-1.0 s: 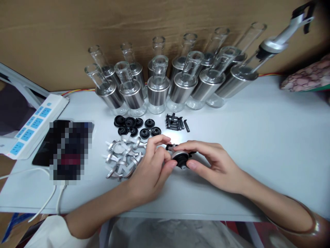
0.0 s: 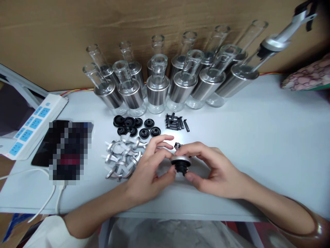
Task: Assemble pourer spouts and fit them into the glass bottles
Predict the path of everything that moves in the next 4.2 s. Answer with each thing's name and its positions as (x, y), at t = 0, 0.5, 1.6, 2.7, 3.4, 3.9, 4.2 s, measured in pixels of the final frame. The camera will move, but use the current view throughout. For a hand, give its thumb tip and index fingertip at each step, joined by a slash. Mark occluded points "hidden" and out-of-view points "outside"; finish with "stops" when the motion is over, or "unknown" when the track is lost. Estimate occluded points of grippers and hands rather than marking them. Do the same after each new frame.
assembled silver pourer with black lever: (180, 161) (182, 163) (191, 146) hidden hidden hidden hidden
glass bottle with steel sleeve: (206, 84) (206, 84) (206, 84) (273, 75) (191, 188) (181, 172) (178, 171)
left hand: (174, 166)/(176, 166) (179, 176)/(178, 171) (176, 170)/(180, 172) (180, 178)/(172, 143) unknown
right hand: (186, 169)/(175, 157) (189, 173)/(178, 161) (195, 157)/(179, 150) unknown

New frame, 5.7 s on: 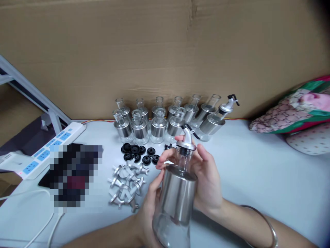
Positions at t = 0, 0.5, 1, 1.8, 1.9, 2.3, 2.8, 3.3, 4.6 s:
assembled silver pourer with black lever: (187, 141) (189, 142) (190, 141) (209, 108) (206, 110) stops
glass bottle with steel sleeve: (177, 197) (178, 198) (180, 199) (193, 130) stops
silver spout body: (142, 169) (142, 169) (142, 169) (142, 169) (142, 169) (142, 169) (142, 169) (142, 170) (173, 183)
right hand: (199, 139)/(177, 141) (194, 139)/(179, 141) (195, 138)/(179, 142) (199, 112)/(199, 106) (198, 112)/(198, 106) (199, 112)/(213, 99) (153, 168)/(157, 172) (148, 174)/(151, 175) (181, 178)/(177, 184)

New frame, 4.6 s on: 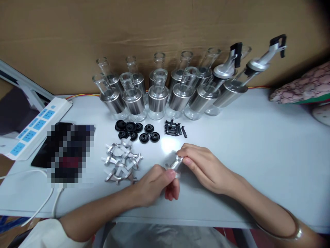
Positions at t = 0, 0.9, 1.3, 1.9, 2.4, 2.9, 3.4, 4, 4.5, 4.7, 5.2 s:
silver spout body: (174, 166) (170, 161) (170, 160) (170, 160) (172, 161) (173, 163) (175, 163) (176, 164) (177, 164) (180, 165) (184, 159)
small black spout cap: hidden hidden (186, 152) (185, 147) (181, 151) (181, 153) (184, 153) (187, 156) (187, 157) (190, 156) (197, 150)
left hand: (176, 166)/(173, 198) (166, 157)/(167, 181) (166, 158)/(168, 182) (165, 157)/(167, 181) (166, 157)/(168, 185) (169, 159)/(168, 188) (168, 162)/(170, 189) (172, 161)/(171, 189) (172, 162)/(172, 190) (179, 170)/(176, 189) (127, 128)/(125, 125)
right hand: (183, 158)/(178, 164) (190, 151)/(186, 154) (187, 152)/(184, 154) (185, 144)/(185, 148) (182, 152)/(184, 150) (181, 154)/(183, 154) (181, 151)/(167, 159) (185, 155)/(173, 161) (185, 154)/(177, 162) (189, 153)/(180, 162) (194, 148)/(184, 156)

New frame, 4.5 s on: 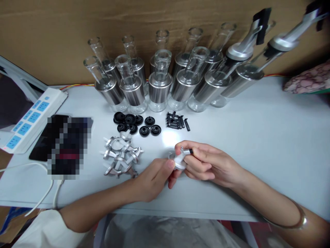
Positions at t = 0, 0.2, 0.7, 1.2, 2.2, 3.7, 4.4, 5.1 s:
silver spout body: (180, 160) (184, 161) (189, 155) (188, 152) (190, 152) (189, 154) (187, 155) (184, 157)
small black spout cap: (191, 152) (195, 151) (203, 144) (204, 142) hidden hidden hidden hidden
black ribbed rubber stopper: (129, 118) (129, 118) (128, 121) (127, 122) (175, 159) (180, 156) (180, 159) (178, 161)
left hand: (174, 157)/(173, 185) (181, 166)/(178, 184) (125, 120)/(123, 118) (124, 121)/(125, 122) (166, 160)/(160, 165) (173, 159)/(189, 142) (178, 166)/(189, 150) (177, 166)/(179, 152)
right hand: (189, 149)/(180, 157) (194, 147)/(183, 157) (200, 142)/(188, 150) (201, 140)/(188, 147) (197, 141)/(191, 148) (193, 155)/(191, 151) (191, 157)/(187, 152) (184, 158)/(182, 157)

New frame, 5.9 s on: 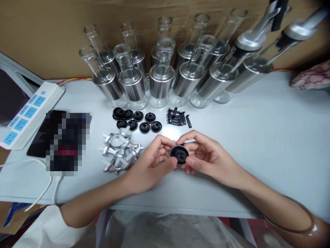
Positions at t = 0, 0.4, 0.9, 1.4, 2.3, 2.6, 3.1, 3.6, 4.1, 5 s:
silver spout body: (180, 149) (179, 150) (177, 154) (176, 157) (179, 146) (179, 146) (176, 151) (176, 152) (180, 152) (182, 154)
small black spout cap: hidden hidden hidden hidden (171, 134) (173, 132) (171, 138) (176, 139) (176, 139) (177, 142)
black ribbed rubber stopper: (179, 155) (179, 157) (177, 160) (176, 165) (181, 154) (179, 157) (175, 162) (172, 161) (178, 162) (180, 165)
black plastic lever: (189, 121) (189, 121) (189, 121) (189, 121) (189, 121) (189, 121) (188, 121) (194, 124) (198, 125) (182, 138)
left hand: (182, 157)/(176, 151) (182, 161)/(174, 154) (177, 171)/(171, 159) (174, 174)/(171, 160) (180, 162)/(188, 142) (181, 163)/(190, 145) (174, 164)/(185, 157) (169, 163)/(185, 159) (179, 163)/(191, 154) (185, 170)/(188, 157)
right hand: (183, 158)/(178, 146) (179, 161)/(177, 149) (181, 171)/(179, 159) (182, 173)/(183, 165) (183, 158)/(186, 150) (181, 156)/(185, 154) (191, 132)/(186, 132) (197, 128)/(194, 130) (204, 130)/(201, 130) (191, 141)/(192, 146)

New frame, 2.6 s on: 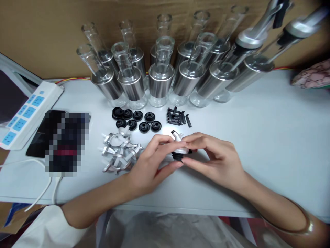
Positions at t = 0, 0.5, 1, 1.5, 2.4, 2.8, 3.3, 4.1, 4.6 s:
silver spout body: (179, 146) (176, 150) (176, 151) (180, 152) (182, 154) (182, 153) (181, 153) (179, 151) (179, 155)
small black spout cap: (173, 132) (170, 138) (176, 139) (175, 139) (176, 142) (176, 140) (175, 138) (171, 136) (171, 140)
black ribbed rubber stopper: (178, 156) (175, 162) (172, 161) (178, 161) (180, 164) (180, 164) (180, 163) (177, 162) (179, 167)
black plastic lever: (188, 121) (188, 120) (193, 123) (198, 125) (181, 138) (184, 136) (182, 139) (179, 137) (179, 142)
left hand: (181, 163)/(189, 145) (173, 163)/(185, 157) (169, 163)/(185, 159) (179, 162)/(191, 154) (185, 170)/(188, 157) (185, 170)/(188, 156) (182, 167)/(186, 154) (182, 169)/(184, 152) (184, 173)/(188, 157)
right hand: (181, 156)/(185, 154) (191, 132)/(186, 131) (197, 128)/(194, 130) (204, 129)/(200, 130) (190, 140)/(192, 146) (191, 140)/(194, 145) (191, 146)/(192, 149) (180, 165)/(181, 140) (183, 166)/(179, 148)

